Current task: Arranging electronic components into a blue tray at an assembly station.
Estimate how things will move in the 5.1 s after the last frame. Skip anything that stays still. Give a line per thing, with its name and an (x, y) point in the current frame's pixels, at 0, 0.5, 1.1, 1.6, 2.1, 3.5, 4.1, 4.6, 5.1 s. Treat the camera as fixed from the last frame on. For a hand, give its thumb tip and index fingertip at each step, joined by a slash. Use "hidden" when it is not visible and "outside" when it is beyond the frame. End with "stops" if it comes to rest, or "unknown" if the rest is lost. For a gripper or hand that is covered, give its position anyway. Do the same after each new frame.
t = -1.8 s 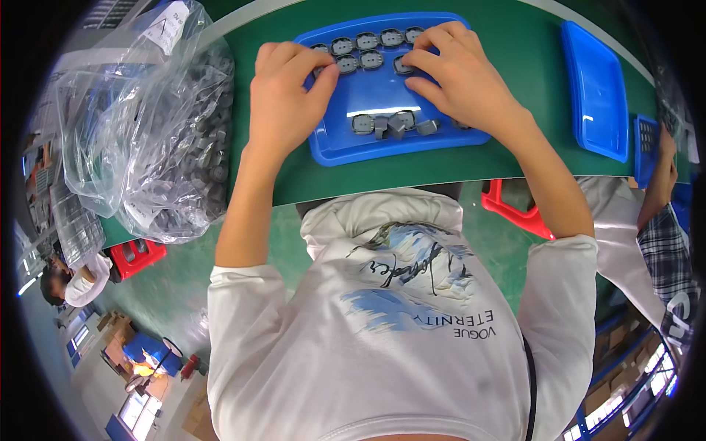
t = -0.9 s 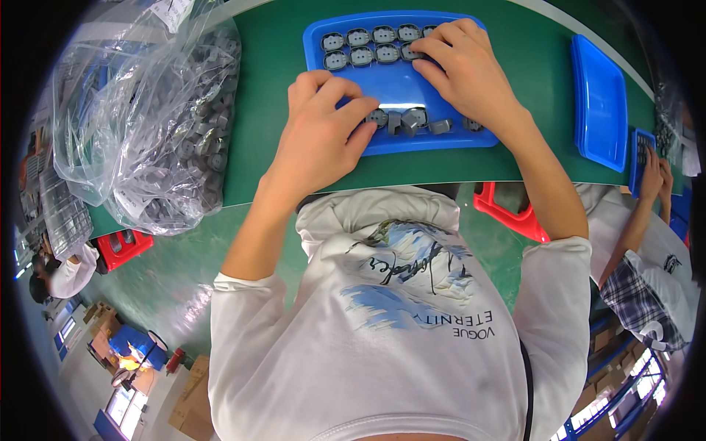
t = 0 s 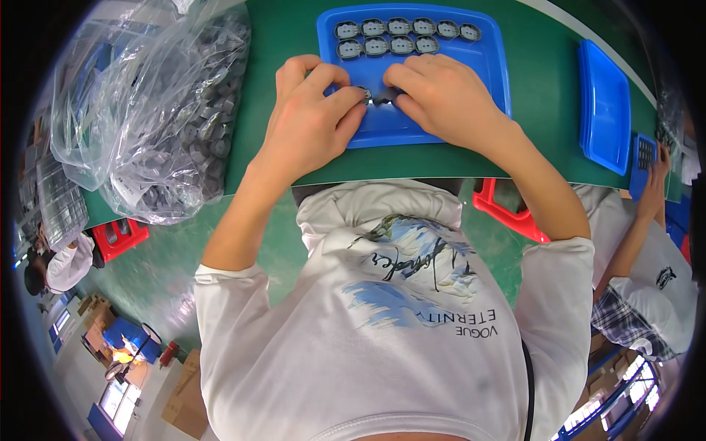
gray oval connector: (362, 95) (358, 76) (355, 71) (354, 69) hidden (352, 70) stops
gray oval connector: (386, 97) (382, 96) (376, 77) (377, 67) stops
gray oval connector: hidden hidden hidden hidden hidden (361, 103) (359, 98) (359, 89) (354, 90)
left hand: (354, 109)/(360, 97) (351, 89)/(355, 78) (351, 83)/(354, 74) (349, 81)/(354, 71) (411, 122)/(402, 102) (357, 111)/(359, 98) (354, 109)/(361, 98) (353, 101)/(353, 94) (349, 79)/(350, 69)
right hand: (399, 96)/(398, 86) (398, 85)/(414, 79) (390, 89)/(390, 80) (390, 77)/(390, 71) (452, 104)/(437, 78) (401, 101)/(398, 89) (399, 98)/(396, 87) (399, 99)/(394, 86) (472, 131)/(456, 106)

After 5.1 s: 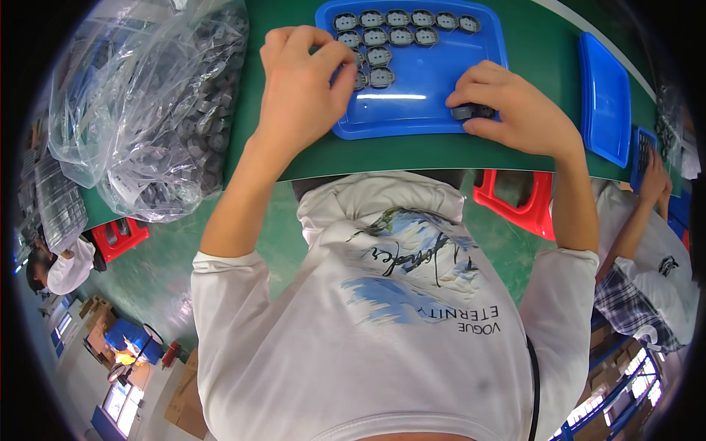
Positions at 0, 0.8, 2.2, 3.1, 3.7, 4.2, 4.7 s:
clear plastic bag of components: (150, 112) (150, 112) (150, 112) (150, 112) (165, 120) (170, 113) (187, 118)
gray oval connector: (462, 111) (432, 94) (360, 105) (358, 103) stops
gray oval connector: (483, 110) hidden (426, 101) (379, 100) stops
left hand: (349, 71)/(349, 61) (339, 52)/(335, 30) (361, 128)/(354, 111) (358, 108)/(354, 99) (143, 104)/(140, 94) (164, 98)/(148, 89) (170, 88)/(154, 78)
right hand: (473, 122)/(457, 97) (452, 105)/(436, 83) (446, 87)/(453, 78) (400, 110)/(400, 102) (423, 83)/(422, 72) (392, 79)/(393, 74) (402, 68)/(408, 68)

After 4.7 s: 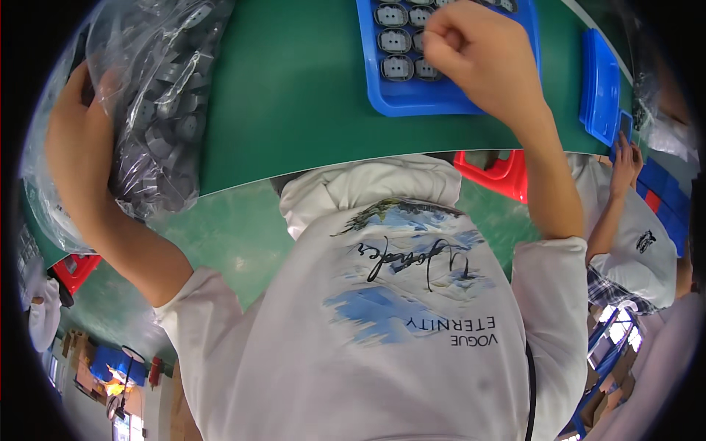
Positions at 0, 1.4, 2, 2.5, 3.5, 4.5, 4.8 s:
clear plastic bag of components: (138, 105) (105, 114) (109, 97) stops
gray oval connector: hidden hidden (341, 437) (222, 380) (463, 66) hidden hidden
right hand: (441, 39)/(446, 40) (466, 83)/(477, 87) (313, 432)/(316, 396) outside/(242, 422) (470, 72)/(474, 76) (450, 41)/(473, 58) (497, 59)/(499, 79)

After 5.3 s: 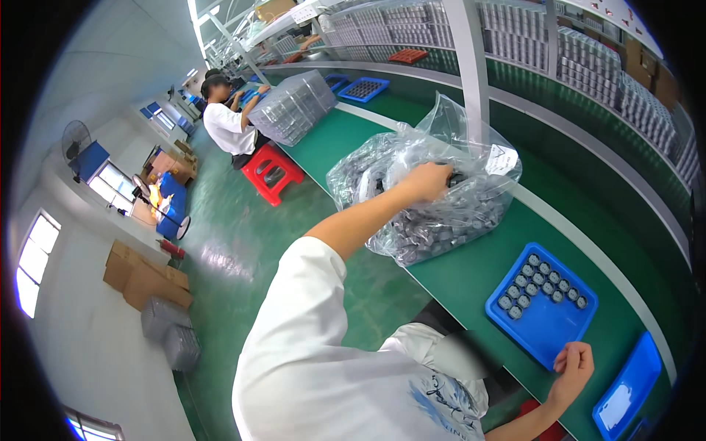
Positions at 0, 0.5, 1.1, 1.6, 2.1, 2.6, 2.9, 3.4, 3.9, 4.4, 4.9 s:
handful of gray connectors: (452, 176) (461, 167) (526, 328) (551, 323) (554, 351) (592, 370) (583, 366) (603, 353) hidden hidden hidden
gray oval connector: hidden hidden hidden hidden hidden hidden hidden hidden (590, 338) (568, 320) (571, 315)
left hand: (442, 185)/(441, 177) (471, 163)/(472, 148) (521, 339)/(540, 318) (552, 337)/(561, 315) (544, 341)/(559, 328) (537, 332)/(542, 329) (545, 326)/(547, 325) (558, 307)/(558, 307) (555, 301)/(563, 297) (542, 298)/(549, 291) (544, 302)/(550, 292)
right hand: (574, 344)/(566, 350) (566, 294)/(545, 283) (545, 307)/(534, 283) (568, 333)/(557, 304) (546, 349)/(553, 341) (608, 355)/(604, 337) (591, 346)/(595, 336) (591, 338)/(599, 345) (587, 343)/(592, 339) (571, 330)/(574, 324) (569, 325)/(573, 318)

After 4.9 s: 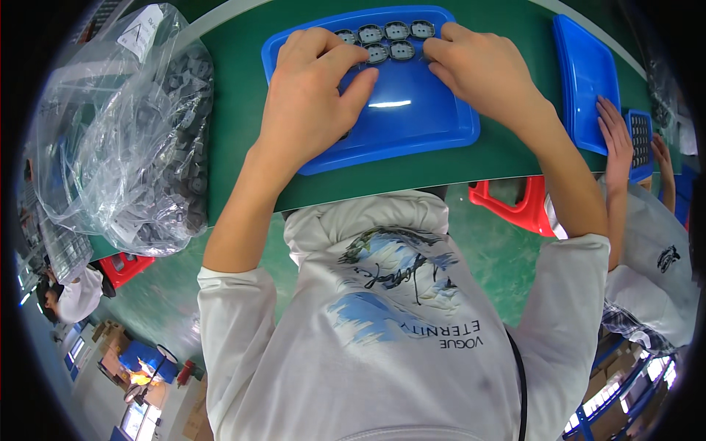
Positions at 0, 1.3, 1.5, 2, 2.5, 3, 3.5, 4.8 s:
handful of gray connectors: hidden (438, 117) (438, 121) (514, 70) (508, 96) (510, 77) hidden (514, 64)
gray oval connector: hidden hidden hidden (385, 108) (397, 94) (369, 81) (360, 76) (357, 76)
gray oval connector: hidden hidden hidden (496, 57) (497, 82) (493, 65) (391, 78) (380, 73)
left hand: (367, 77)/(362, 60) (415, 130)/(421, 106) (427, 128)/(422, 116) (366, 81)/(362, 80) (383, 105)/(386, 97) (364, 90)/(368, 82) (351, 85)/(352, 80) (357, 88)/(353, 79)
right hand: (439, 66)/(435, 55) (437, 58)/(398, 71) (434, 67)/(403, 66) (491, 68)/(490, 46) (493, 91)/(498, 80) (493, 73)/(501, 68) (408, 90)/(404, 80) (498, 55)/(496, 42)

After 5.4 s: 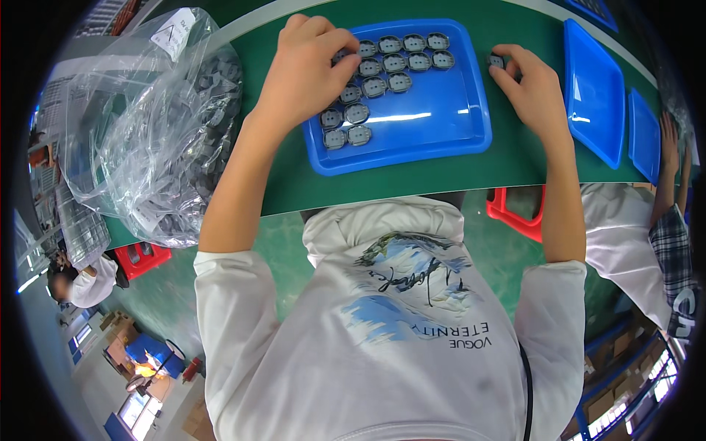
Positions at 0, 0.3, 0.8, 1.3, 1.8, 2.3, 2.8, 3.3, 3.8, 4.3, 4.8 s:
gray oval connector: (496, 62) (501, 67) (501, 72) (508, 86) (506, 83) (515, 71) (395, 108) (387, 103) (391, 105) (391, 105) hidden
gray oval connector: hidden hidden hidden hidden hidden hidden hidden hidden hidden (494, 102) (380, 92)
handful of gray connectors: hidden hidden hidden hidden hidden hidden hidden hidden (182, 121) (151, 138) (142, 127)
left hand: (354, 61)/(352, 50) (372, 54)/(375, 36) (370, 95)/(371, 72) (398, 92)/(400, 61) (192, 69)/(183, 63) (166, 143)/(157, 124) (198, 124)/(187, 108) (198, 129)/(185, 109) (186, 121)/(180, 115) (135, 144)/(135, 130) (144, 121)/(135, 114)
right hand: (496, 68)/(498, 50) (502, 77)/(508, 59) (503, 84)/(506, 75) (509, 98)/(515, 91) (516, 91)/(515, 81) (516, 87)/(520, 82) (412, 121)/(409, 113) (401, 118)/(400, 110) (546, 118)/(547, 104) (513, 100)/(496, 76) (380, 74)/(364, 66)

